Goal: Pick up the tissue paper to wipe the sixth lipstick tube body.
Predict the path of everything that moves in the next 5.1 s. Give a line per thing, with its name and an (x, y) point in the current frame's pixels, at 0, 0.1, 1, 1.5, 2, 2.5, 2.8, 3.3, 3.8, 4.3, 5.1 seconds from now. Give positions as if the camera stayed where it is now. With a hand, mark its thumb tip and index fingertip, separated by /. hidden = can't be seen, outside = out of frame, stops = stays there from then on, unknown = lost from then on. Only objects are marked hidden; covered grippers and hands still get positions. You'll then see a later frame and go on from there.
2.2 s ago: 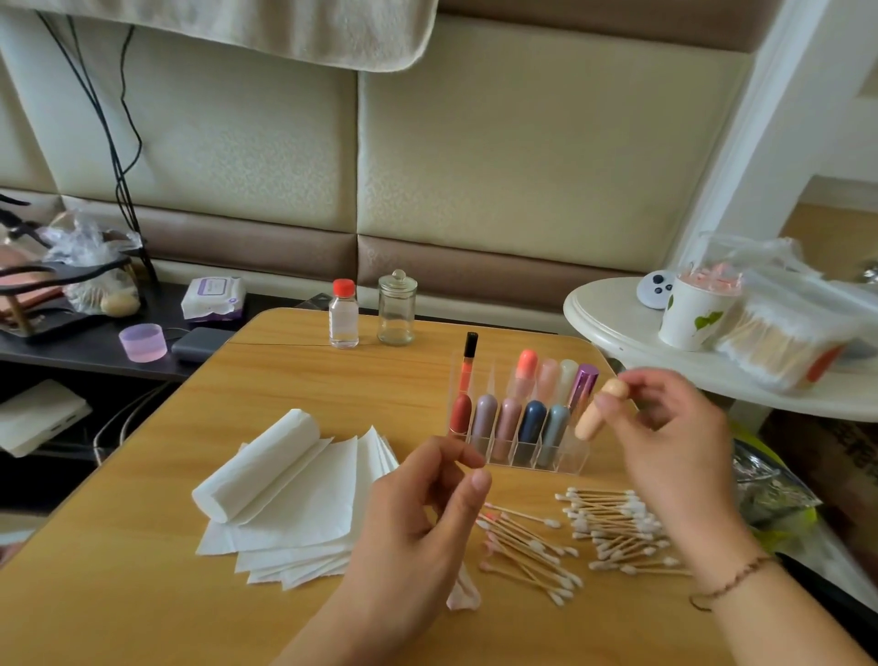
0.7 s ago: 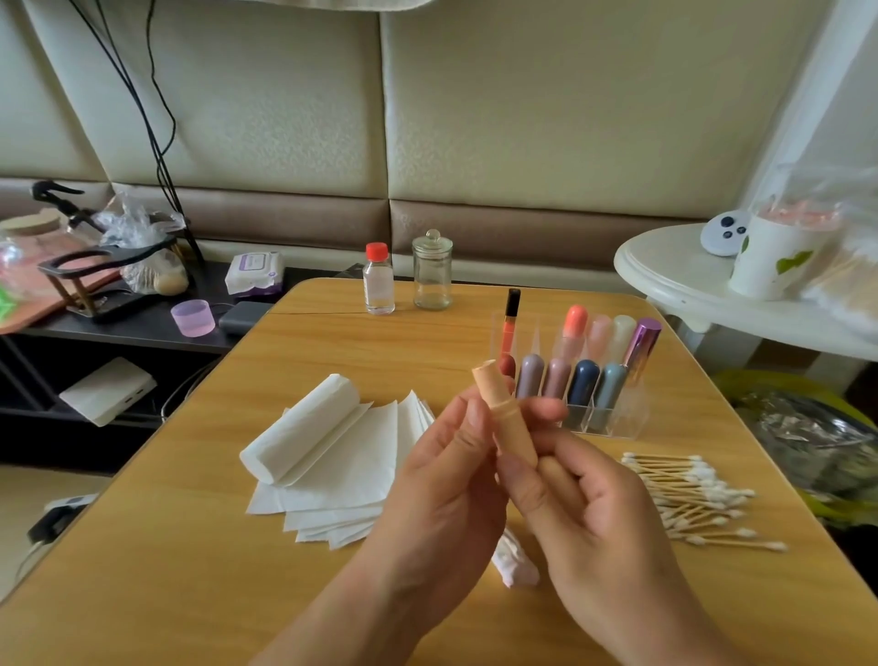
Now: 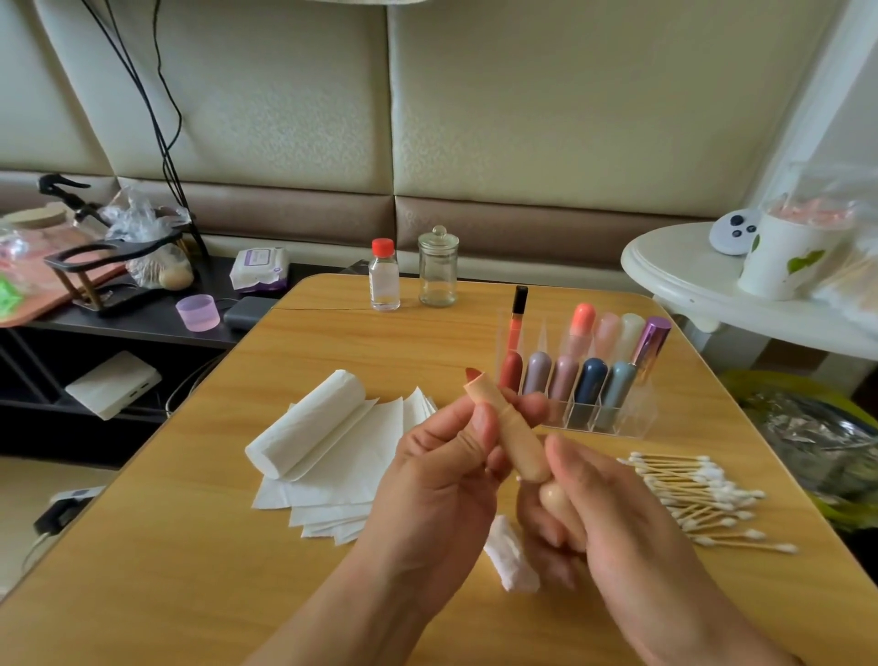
peach lipstick tube with red bullet: (509, 426) (514, 428) (509, 420) (430, 370) (431, 370) (492, 392) (534, 423) (532, 404) (550, 419) (563, 443) (517, 409)
peach lipstick cap: (561, 507) (583, 492) (554, 528) (509, 480) (478, 498) (522, 534) stops
crumpled white tissue: (510, 556) (510, 556) (510, 556) (510, 556) (510, 556) (603, 383) (547, 402) (549, 408) (571, 397) (550, 429) (488, 401)
left hand: (506, 415)/(533, 408) (516, 414)/(537, 408) (520, 422)/(547, 424) (426, 367)/(449, 361) (434, 365)/(453, 358) (507, 399)/(524, 389) (569, 450)/(563, 404) (551, 444)/(569, 407) (565, 454)/(579, 411) (563, 452)/(614, 437) (517, 423)/(554, 405)
right hand: (554, 447)/(504, 501) (532, 480)/(510, 451) (543, 458)/(522, 552) (478, 490)/(511, 468) (456, 552)/(490, 510) (620, 414)/(620, 375) (569, 421)/(564, 371) (581, 429)/(578, 389) (595, 416)/(586, 384) (581, 426)/(542, 433) (522, 455)/(542, 412)

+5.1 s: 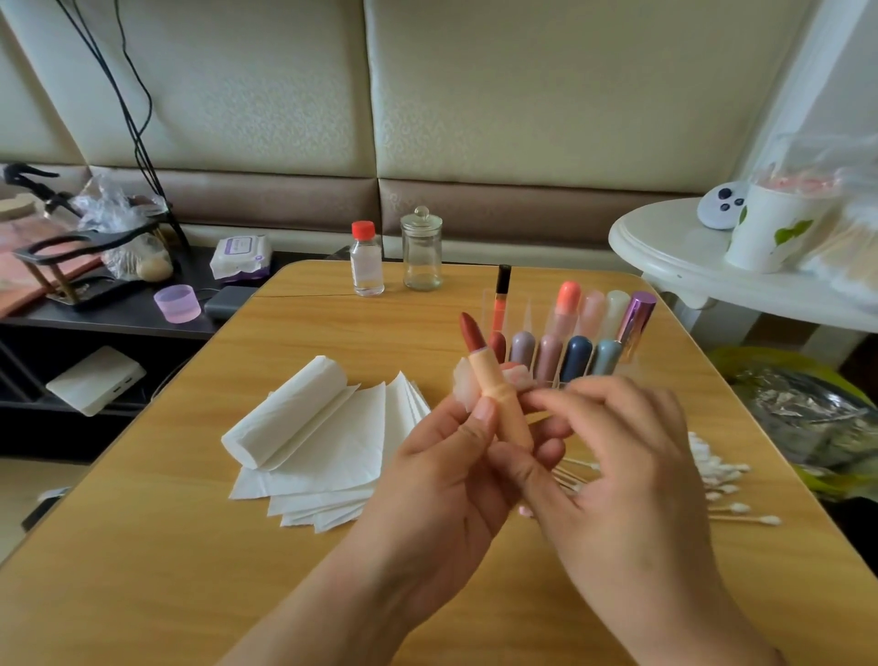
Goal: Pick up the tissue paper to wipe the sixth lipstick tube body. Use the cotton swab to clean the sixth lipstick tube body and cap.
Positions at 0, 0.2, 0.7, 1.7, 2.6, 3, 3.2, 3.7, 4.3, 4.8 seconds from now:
peach lipstick tube with red bullet: (497, 389) (506, 386) (524, 403) (514, 408) (508, 379) (466, 368) (467, 362) (495, 379) (528, 419) (537, 424)
crumpled white tissue: (466, 380) (475, 381) (481, 383) (524, 384) (448, 437) (441, 423) stops
left hand: (496, 402)/(536, 384) (500, 402)/(545, 397) (493, 393)/(544, 390) (490, 394)/(553, 380) (503, 387)/(519, 412) (490, 370)/(497, 403) (474, 372)/(492, 404) (502, 393)/(523, 410) (518, 423)/(574, 443) (529, 422)/(578, 452)
right hand: (500, 435)/(523, 391) (513, 426)/(511, 386) (517, 439)/(556, 442) (553, 407)/(532, 472) (531, 412)/(500, 429) (631, 405)/(633, 412) (640, 427)/(637, 429) (638, 408)/(634, 419) (580, 398)/(565, 394) (578, 409)/(565, 407)

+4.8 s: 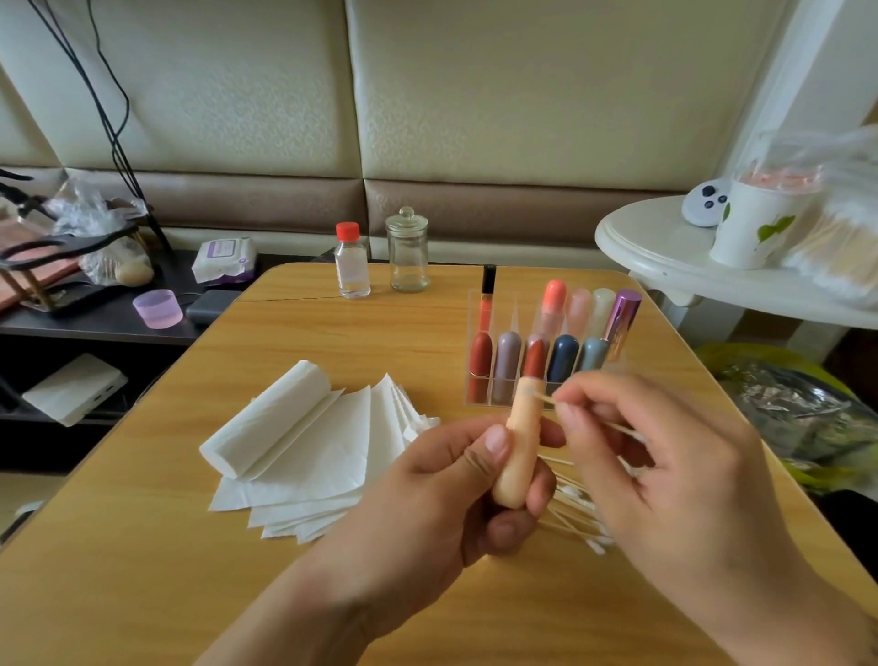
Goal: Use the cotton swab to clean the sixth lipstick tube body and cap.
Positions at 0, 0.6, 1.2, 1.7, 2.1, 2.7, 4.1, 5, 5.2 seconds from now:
peach lipstick tube with red bullet: (523, 427) (501, 411) (528, 426) (550, 442) (511, 422) (523, 438) (518, 441) (545, 419) (532, 421)
wooden cotton swab: (590, 416) (629, 401) (580, 439) (614, 433) (645, 431) (582, 451) (543, 461) (547, 448) (555, 442)
left hand: (513, 426)/(565, 455) (534, 458)/(508, 455) (521, 438)/(577, 473) (560, 458)/(576, 484) (555, 494)/(500, 460) (563, 501)/(509, 474) (537, 469)/(492, 458) (533, 437)/(552, 503) (554, 454)/(540, 441)
right hand: (563, 411)/(550, 410) (618, 397)/(595, 388) (575, 418)/(569, 425) (594, 420)/(584, 429) (621, 413)/(611, 422) (579, 436)/(578, 440) (561, 450)/(558, 454) (566, 454)/(568, 446) (575, 446)/(570, 438)

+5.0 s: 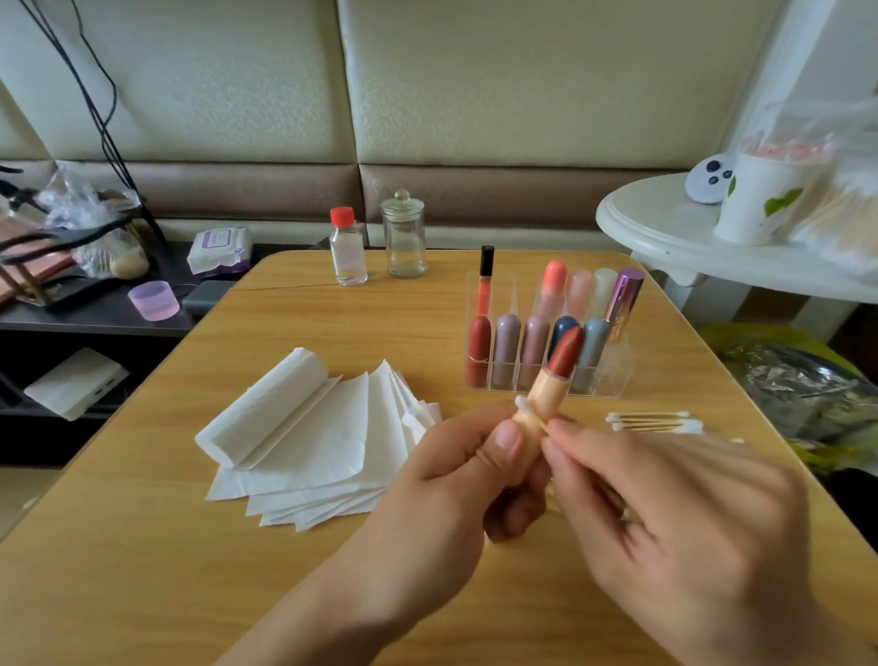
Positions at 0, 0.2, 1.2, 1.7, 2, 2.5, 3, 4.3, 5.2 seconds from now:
peach lipstick tube with red bullet: (543, 400) (530, 401) (459, 370) (395, 362) (449, 378) (457, 382) (467, 390) (480, 400) (465, 392)
peach lipstick cap: (494, 527) (494, 527) (494, 527) (494, 490) (506, 413) (513, 425) (514, 447) (537, 455) (522, 446)
wooden cotton swab: (546, 430) (554, 423) (580, 412) (541, 506) (598, 496) (628, 401) (596, 431) (568, 443) (569, 440)
left hand: (530, 418)/(551, 484) (553, 434)/(539, 423) (450, 372)/(503, 390) (459, 374)/(440, 380) (534, 448)/(512, 410) (502, 407)/(531, 425) (502, 405)/(519, 447) (522, 444)/(549, 449) (506, 427)/(540, 456)
right hand: (566, 435)/(568, 427) (575, 426)/(569, 418) (581, 418)/(565, 418) (484, 529)/(487, 489) (506, 464)/(514, 359) (627, 400)/(610, 401) (581, 420)/(570, 426) (593, 425)/(580, 437) (584, 433)/(563, 455)

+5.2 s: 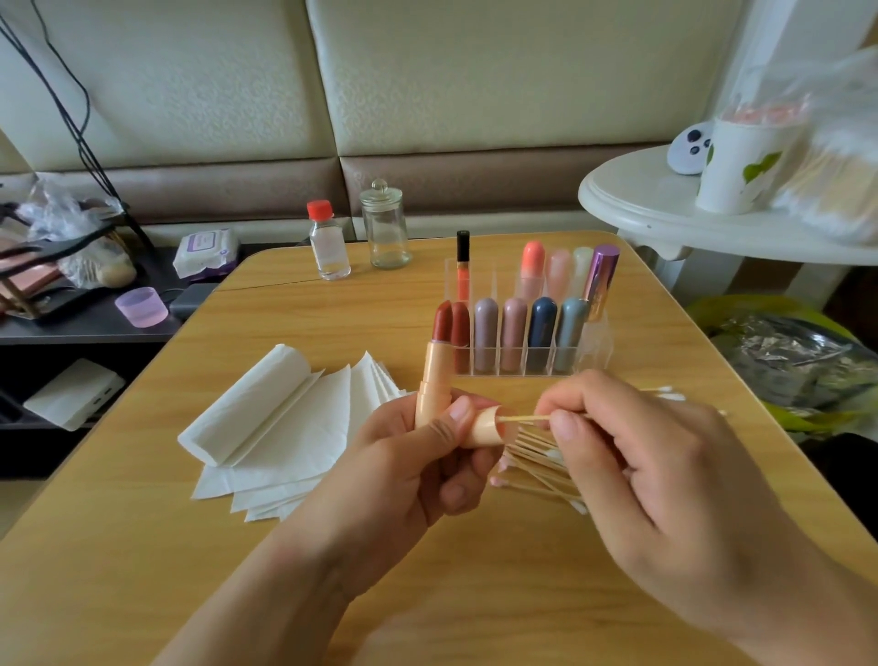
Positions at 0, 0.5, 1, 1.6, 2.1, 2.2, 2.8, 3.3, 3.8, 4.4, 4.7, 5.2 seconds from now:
peach lipstick cap: (486, 427) (478, 433) (476, 432) (477, 435) (477, 440) (480, 441) (488, 437) (497, 439) (501, 436) (492, 429) (490, 433) (485, 420)
wooden cotton swab: (538, 419) (520, 440) (517, 430) (525, 431) (519, 441) (509, 448) (526, 432) (523, 433) (521, 433) (525, 419) (520, 424) (512, 432)
left hand: (478, 410)/(512, 436) (470, 408)/(503, 437) (470, 404)/(499, 436) (470, 403)/(495, 443) (472, 405)/(497, 442) (472, 406)/(494, 443) (474, 417)/(503, 440) (490, 424)/(505, 432) (483, 422)/(497, 427) (480, 417)/(494, 423) (483, 417)/(501, 410) (471, 424)/(499, 417)
right hand: (551, 410)/(534, 434) (534, 439)/(514, 443) (537, 428)/(520, 443) (545, 433)/(534, 449) (528, 458)/(526, 477) (521, 453)/(517, 474) (534, 426)/(530, 460) (512, 440)/(520, 481) (518, 424)/(524, 469) (530, 404)/(536, 463) (504, 433)/(511, 486) (521, 425)/(515, 467)

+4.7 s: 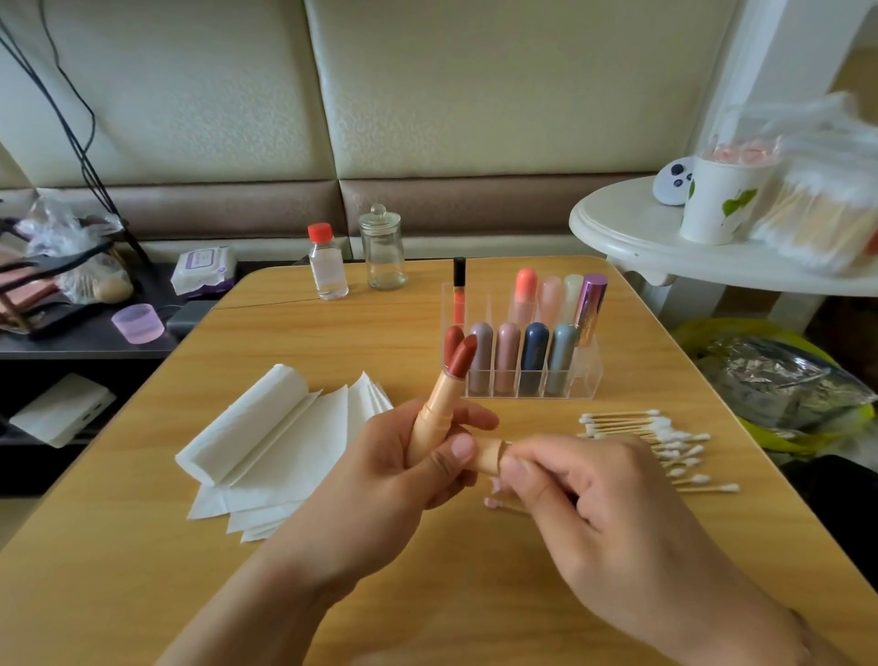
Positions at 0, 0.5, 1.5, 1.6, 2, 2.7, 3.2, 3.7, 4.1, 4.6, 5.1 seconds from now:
peach lipstick tube with red bullet: (439, 406) (427, 403) (416, 397) (424, 397) (431, 399) (429, 406) (429, 404) (432, 404) (435, 405) (386, 382) (379, 383)
peach lipstick cap: (486, 456) (481, 443) (476, 436) (479, 437) (478, 447) (480, 454) (478, 456) (479, 460) (482, 465) (446, 419) (439, 413)
wooden cotton swab: (514, 447) (506, 455) (509, 442) (514, 435) (512, 439) (508, 447) (510, 450) (510, 457) (507, 463) (565, 412) hidden
left hand: (478, 440)/(495, 433) (467, 447)/(494, 440) (462, 443)/(493, 417) (462, 440)/(498, 417) (467, 440)/(495, 432) (478, 444)/(495, 433) (476, 444)/(493, 438) (479, 444)/(501, 439) (482, 445)/(500, 440) (448, 432)/(453, 402) (442, 431)/(445, 401)
right hand: (499, 456)/(505, 508) (515, 448)/(509, 489) (564, 441)/(531, 425) (563, 444)/(525, 412) (511, 439)/(492, 430) (516, 420)/(508, 439) (515, 424)/(504, 437) (522, 424)/(515, 438) (520, 433)/(509, 438) (564, 397)/(559, 418) (627, 414)/(612, 407)

